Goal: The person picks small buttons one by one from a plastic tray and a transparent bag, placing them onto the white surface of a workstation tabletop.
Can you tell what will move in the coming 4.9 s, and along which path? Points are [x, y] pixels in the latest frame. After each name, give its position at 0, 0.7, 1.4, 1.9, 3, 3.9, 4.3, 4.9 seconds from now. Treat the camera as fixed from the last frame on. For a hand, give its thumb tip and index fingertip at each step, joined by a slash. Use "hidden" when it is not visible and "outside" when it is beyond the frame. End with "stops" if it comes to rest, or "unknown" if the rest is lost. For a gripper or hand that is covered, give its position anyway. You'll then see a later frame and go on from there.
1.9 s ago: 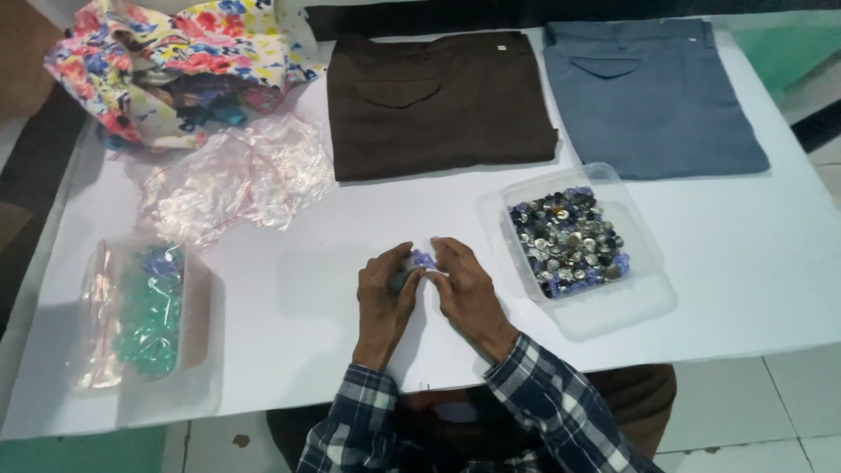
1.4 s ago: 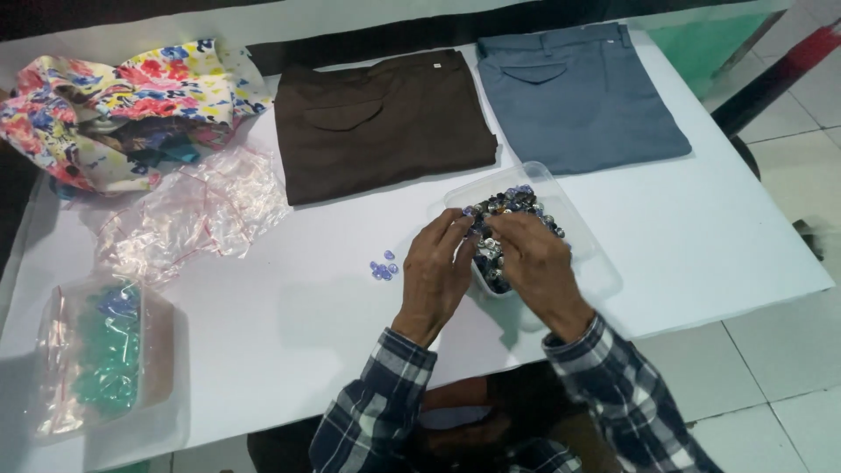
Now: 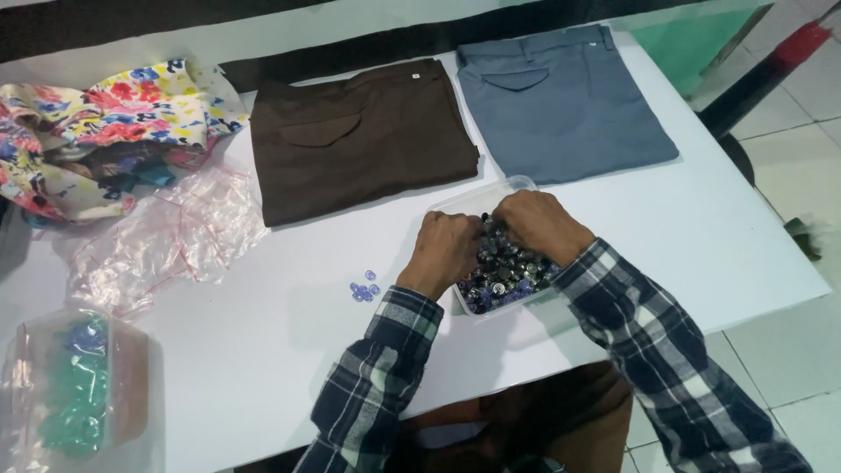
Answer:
left hand: [466, 244]/[480, 237] [463, 223]/[479, 212] [467, 214]/[479, 207] [465, 214]/[476, 207] [466, 219]/[478, 209] [475, 228]/[482, 220] [480, 214]/[483, 199] [473, 219]/[480, 205]
right hand: [515, 227]/[506, 224] [499, 218]/[486, 219] [506, 212]/[491, 210] [494, 213]/[484, 211] [514, 235]/[505, 230] [487, 212]/[479, 218] [505, 212]/[497, 205] [509, 225]/[506, 222]

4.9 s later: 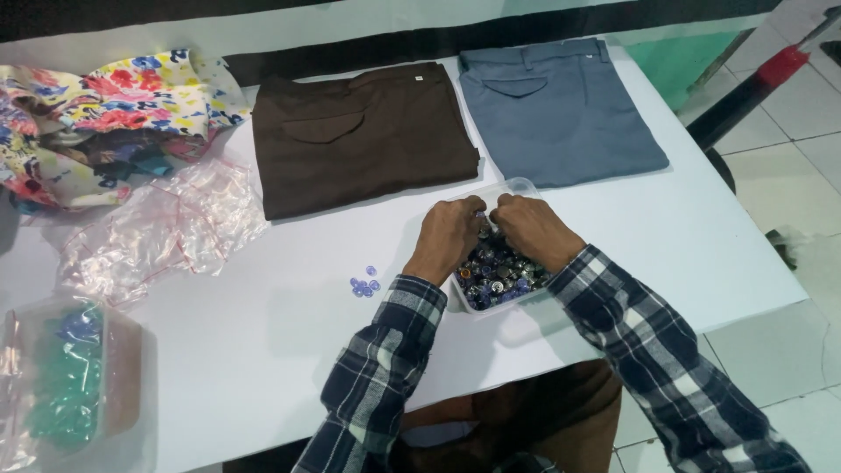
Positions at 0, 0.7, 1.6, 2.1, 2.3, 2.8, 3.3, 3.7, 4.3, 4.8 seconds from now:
left hand: [476, 219]/[482, 206] [483, 233]/[494, 224] [356, 323]/[361, 317] [355, 325]/[361, 321] [353, 327]/[359, 325] [351, 320]/[353, 310] [349, 325]/[333, 306] [358, 302]/[347, 278] [351, 305]/[344, 279] [229, 295]/[237, 277]
right hand: [509, 226]/[506, 224] [490, 226]/[485, 215] [365, 316]/[355, 313] [364, 322]/[356, 314] [365, 323]/[356, 316] [359, 318]/[347, 305] [374, 321]/[385, 280] [358, 304]/[366, 266] [352, 312]/[355, 279] [312, 316]/[295, 301]

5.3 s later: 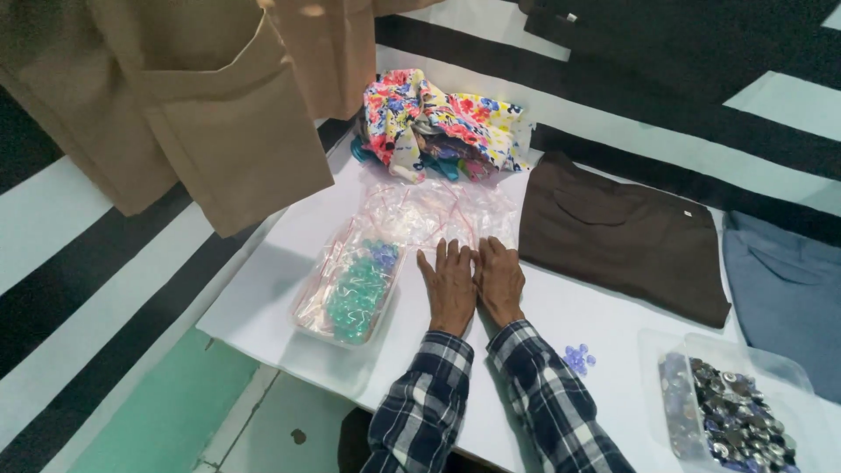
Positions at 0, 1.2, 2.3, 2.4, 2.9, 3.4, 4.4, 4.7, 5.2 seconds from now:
small clear zip bag: hidden [603, 352] [709, 434] [704, 423] [696, 462] outside outside outside outside
left hand: [467, 284]/[468, 252] [601, 356]/[604, 349] [702, 437]/[702, 430] [702, 435]/[708, 434] [697, 450]/[689, 440] outside outside outside outside
right hand: [474, 252]/[481, 241] [622, 354]/[614, 339] [702, 451]/[690, 442] [701, 446]/[691, 435] outside/[713, 471] outside outside outside outside

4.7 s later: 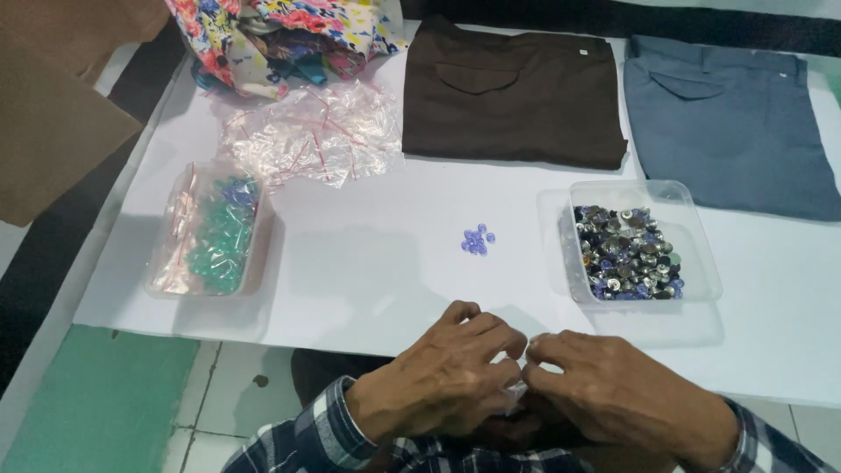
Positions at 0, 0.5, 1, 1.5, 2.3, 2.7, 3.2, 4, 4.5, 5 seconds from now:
small clear zip bag: [516, 377] [515, 359] [502, 351] [486, 343] [450, 297] [447, 289] [462, 270] [465, 271] [436, 267] [452, 264]
left hand: [519, 392]/[516, 375] [523, 403]/[508, 359] [491, 371]/[481, 360] [484, 364]/[472, 347] [428, 301]/[437, 293] [426, 295]/[434, 285] [446, 263]/[452, 261] [458, 269]/[462, 265] [421, 266]/[430, 261] [438, 267]/[446, 261]
right hand: [541, 389]/[533, 384] [542, 379]/[529, 364] [532, 371]/[514, 360] [496, 346]/[505, 347] [502, 262]/[491, 244] [497, 243]/[482, 232] [498, 246]/[495, 222] [486, 259]/[475, 242] [482, 254]/[477, 241] [488, 253]/[487, 238]

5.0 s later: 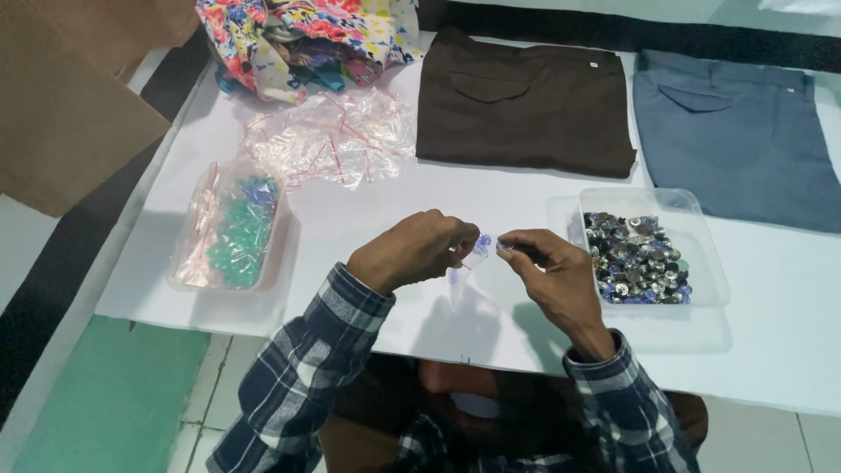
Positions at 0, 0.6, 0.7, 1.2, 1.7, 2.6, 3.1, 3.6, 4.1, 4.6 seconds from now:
bunch of small purple buttons: [482, 244] [482, 244] [482, 244] [482, 244] [482, 244] [459, 262] [446, 271] stops
left hand: [453, 266]/[461, 261] [460, 267]/[465, 262] [460, 269]/[465, 265] [436, 263]/[443, 259] [452, 264]/[459, 260] [458, 264]/[461, 261] [439, 260]/[447, 256] [447, 253]/[452, 251] stops
right hand: [502, 254]/[501, 239] [489, 263]/[481, 243] [490, 260]/[482, 241] [481, 259]/[487, 234] [500, 255]/[498, 242] [483, 254]/[477, 239] [477, 259]/[472, 252] [489, 254]/[485, 240] [482, 255]/[478, 243] [469, 243]/[467, 224]

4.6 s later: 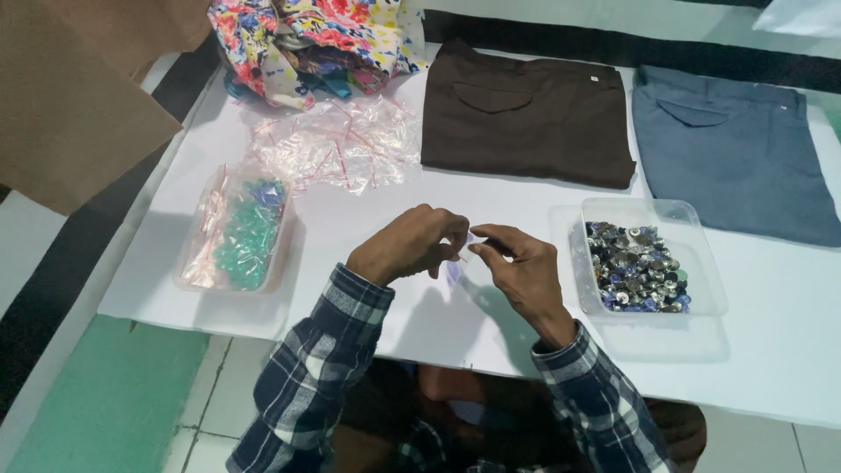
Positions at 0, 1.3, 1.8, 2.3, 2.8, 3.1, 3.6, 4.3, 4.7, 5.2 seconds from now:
bunch of small purple buttons: [455, 272] [470, 267] [483, 303] [483, 322] [445, 333] [319, 258] [244, 224] [253, 203] [268, 215] [268, 215]
small clear zip bag: [461, 259] [476, 254] [484, 289] [482, 312] [447, 322] [302, 246] [233, 220] [239, 209] [249, 210] [249, 210]
left hand: [453, 257]/[457, 254] [462, 254]/[469, 251] [491, 293]/[484, 266] [486, 312]/[476, 301] [436, 324]/[420, 319] [263, 237]/[267, 238] [203, 215]/[177, 180] [227, 211]/[226, 209] [216, 197]/[208, 193] [479, 234]/[485, 219]
right hand: [475, 248]/[473, 230] [470, 266]/[486, 240] [498, 287]/[495, 263] [493, 305]/[486, 297] [456, 318]/[446, 300] [296, 264]/[304, 230] [229, 234]/[227, 198] [229, 253]/[222, 218] [248, 255]/[250, 201] [606, 224]/[600, 214]

